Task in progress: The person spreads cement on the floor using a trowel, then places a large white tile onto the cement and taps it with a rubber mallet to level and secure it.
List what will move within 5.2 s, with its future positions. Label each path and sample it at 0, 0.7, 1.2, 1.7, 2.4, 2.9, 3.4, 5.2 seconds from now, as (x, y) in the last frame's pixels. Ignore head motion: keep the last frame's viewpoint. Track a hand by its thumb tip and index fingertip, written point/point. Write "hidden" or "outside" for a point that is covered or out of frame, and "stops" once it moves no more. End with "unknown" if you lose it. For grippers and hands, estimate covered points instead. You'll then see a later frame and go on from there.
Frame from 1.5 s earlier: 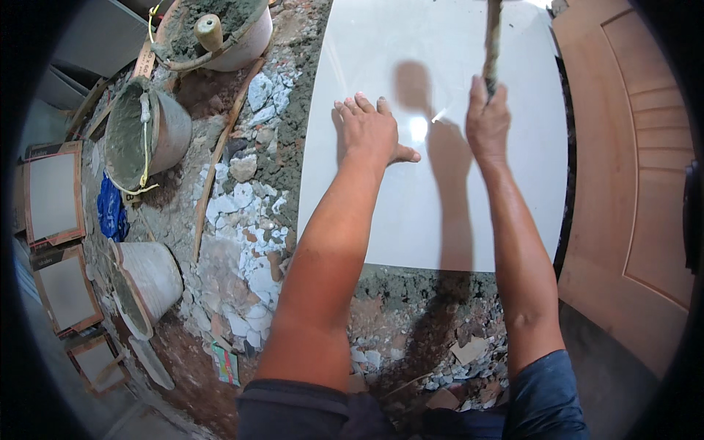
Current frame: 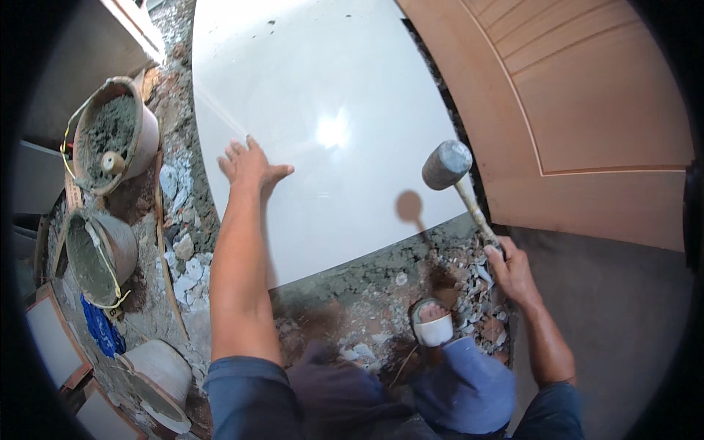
rubber mallet with wooden handle: (460, 187) (417, 85) (417, 81) (415, 114) (450, 103) (426, 117) (432, 118) (395, 115)
left hand: (290, 170)/(247, 139) (361, 169)/(331, 122) (359, 169)/(331, 123) (364, 164)/(336, 118) (343, 205)/(296, 176) (341, 202)/(296, 173) (322, 223)/(275, 198) (333, 151)/(304, 114)
right hand: (486, 242)/(487, 238) (429, 133)/(435, 137) (426, 127)/(431, 134) (431, 161)/(434, 163) (451, 162)/(448, 166) (433, 181)/(437, 186) (435, 185)/(434, 188) (418, 173)/(422, 165)

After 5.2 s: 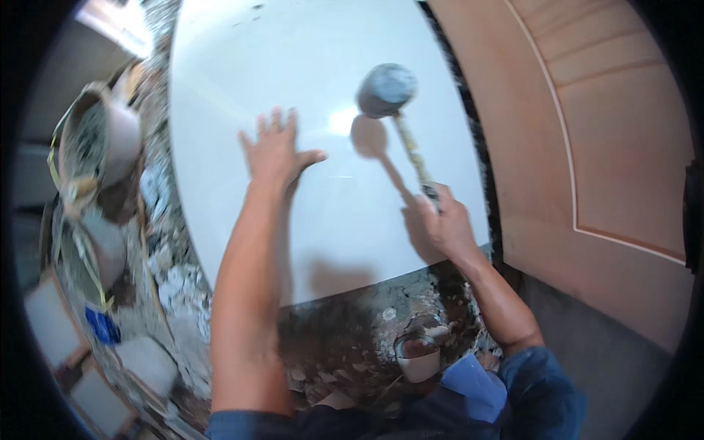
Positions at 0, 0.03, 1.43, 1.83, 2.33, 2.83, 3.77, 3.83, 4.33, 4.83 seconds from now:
rubber mallet with wooden handle: (399, 119) (402, 117) (381, 154) (388, 138) (402, 146) (394, 150) (383, 154) (387, 148) (401, 183) (425, 195)
left hand: (322, 158)/(290, 113) (323, 156)/(289, 111) (317, 227)/(266, 190) (315, 230)/(266, 192) unknown
right hand: (421, 196)/(428, 184) (424, 200)/(429, 188) (413, 225)/(418, 226) (420, 204)/(428, 213) (424, 214)/(429, 222) (421, 219)/(429, 227) (408, 225)/(419, 226) (413, 225)/(423, 229) (431, 249)/(439, 257) (445, 252)/(453, 260)

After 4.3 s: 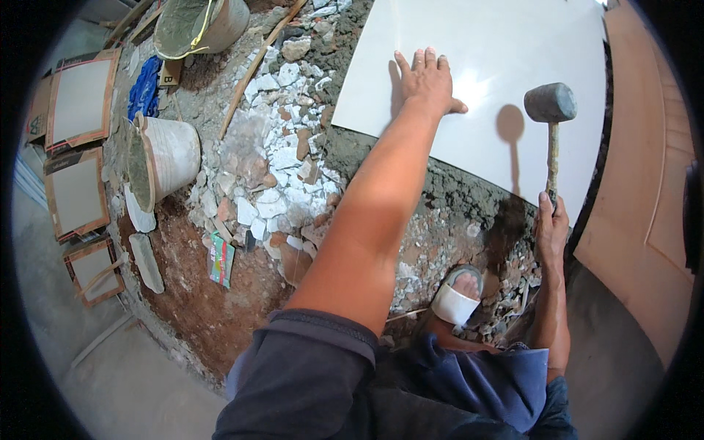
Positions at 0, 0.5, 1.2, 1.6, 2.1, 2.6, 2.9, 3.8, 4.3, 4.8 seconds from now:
rubber mallet with wooden handle: (553, 129) (561, 152) (551, 144) (547, 148) (545, 148) (544, 150) (545, 149) (552, 136) (544, 141) (550, 137)
left hand: (463, 105)/(441, 57) (310, 193)/(288, 194) (269, 202)/(263, 204) (304, 218)/(295, 213) (292, 217)/(289, 217) (292, 224)/(288, 219) outside outside outside/(367, 436) outside
right hand: (545, 194)/(543, 208) (547, 208)/(545, 223) (538, 200)/(536, 214) (536, 204)/(536, 213) (534, 204)/(532, 213) (534, 205)/(533, 214) (535, 204)/(535, 212) (544, 182)/(541, 195) (530, 193)/(531, 192) (538, 186)/(534, 195)

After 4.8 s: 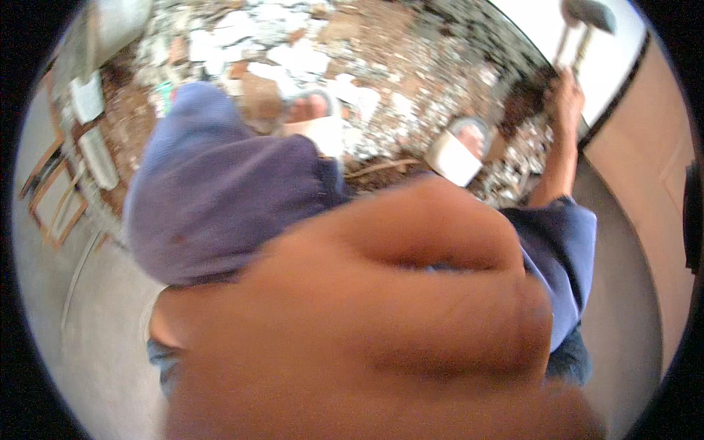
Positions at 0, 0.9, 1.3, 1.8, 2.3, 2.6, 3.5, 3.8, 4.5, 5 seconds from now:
rubber mallet with wooden handle: (585, 33) (582, 38) (584, 35) (577, 37) (565, 7) outside (582, 1) (561, 5) (599, 1) hidden
left hand: outside/(463, 434) (496, 417)/(497, 396) (447, 343)/(478, 267) outside unknown
right hand: (562, 70)/(554, 78) (565, 73)/(555, 88) (562, 74)/(552, 84) (563, 81)/(553, 91) (551, 49)/(556, 49) (544, 45)/(546, 50) (559, 50)/(556, 55) (555, 58)/(552, 61) (587, 30)/(586, 39) outside

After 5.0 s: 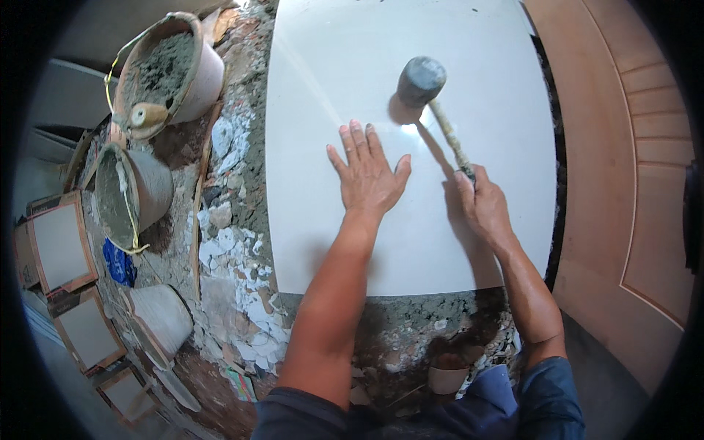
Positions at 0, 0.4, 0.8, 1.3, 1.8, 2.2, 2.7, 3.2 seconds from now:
rubber mallet with wooden handle: (435, 107) (417, 84) (413, 76) (454, 168) (434, 172) (456, 159) (477, 156) (475, 162)
left hand: (406, 159)/(365, 127) (354, 149)/(312, 120) stops
right hand: (459, 176)/(467, 176) (449, 159)/(456, 155) (427, 160)/(436, 160) (471, 245)/(471, 244) (462, 242)/(464, 237) (476, 229)/(488, 219) (490, 214)/(511, 203) (496, 216)/(513, 204)

